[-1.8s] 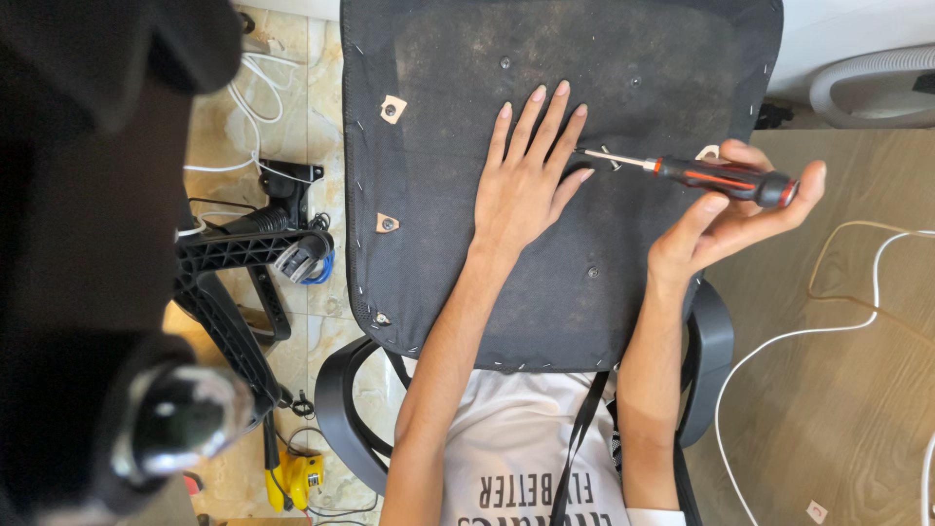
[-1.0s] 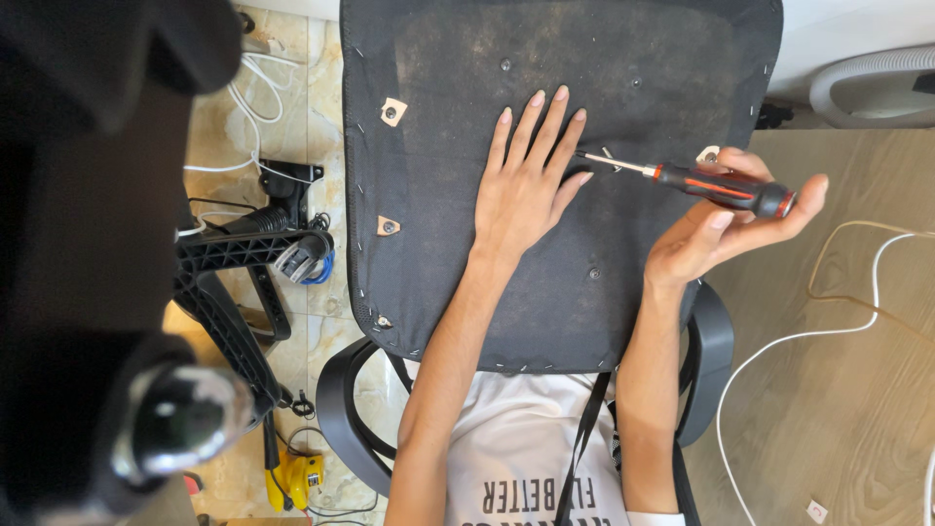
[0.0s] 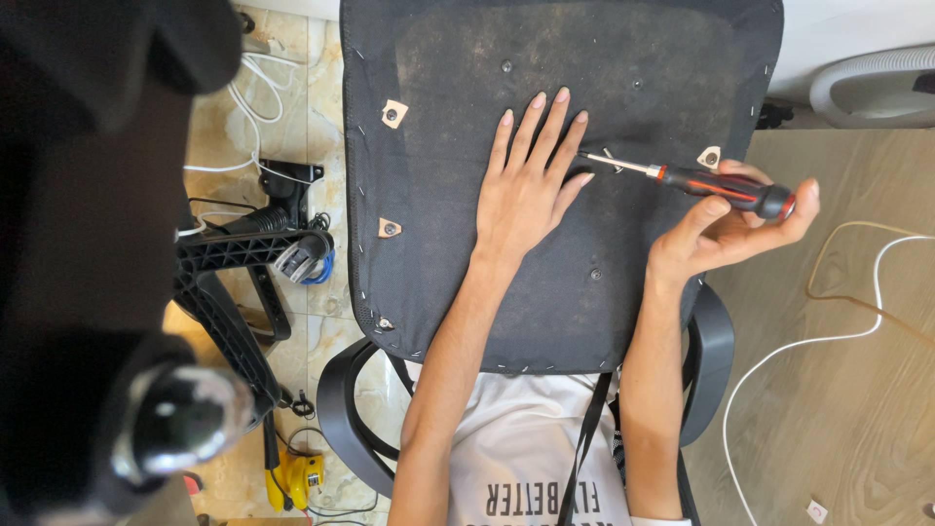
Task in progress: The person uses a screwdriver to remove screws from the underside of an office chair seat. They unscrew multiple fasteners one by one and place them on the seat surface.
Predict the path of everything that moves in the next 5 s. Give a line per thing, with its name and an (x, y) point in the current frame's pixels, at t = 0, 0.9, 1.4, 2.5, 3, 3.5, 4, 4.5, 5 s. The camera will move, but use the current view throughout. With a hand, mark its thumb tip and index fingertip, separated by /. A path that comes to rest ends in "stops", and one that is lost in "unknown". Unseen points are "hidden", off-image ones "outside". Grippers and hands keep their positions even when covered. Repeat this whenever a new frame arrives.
right hand: (725, 196)/(825, 186) (716, 207)/(818, 195) (715, 208)/(818, 198) (715, 206)/(815, 198) (704, 206)/(805, 203) (710, 212)/(819, 200) (716, 201)/(818, 191) (708, 206)/(810, 198) (714, 215)/(819, 203)

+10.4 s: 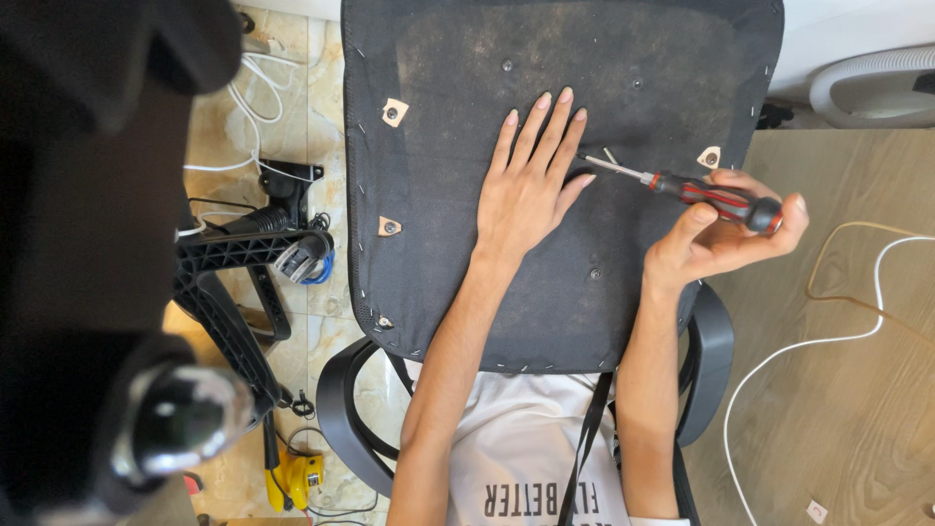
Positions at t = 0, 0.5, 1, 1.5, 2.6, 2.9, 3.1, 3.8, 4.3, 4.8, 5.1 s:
red and black screwdriver: (694, 191) (701, 184) (709, 174) (703, 186) (707, 179) (707, 179) (704, 184) (706, 181) (704, 182) stops
right hand: (707, 209)/(806, 200) (721, 210)/(822, 192) (735, 193)/(818, 179) (731, 188)/(818, 174) (737, 196)/(821, 173) (739, 200)/(822, 178) (735, 197)/(825, 176) (729, 192)/(822, 179) (731, 202)/(821, 178) (726, 208)/(818, 194) (725, 196)/(820, 187)

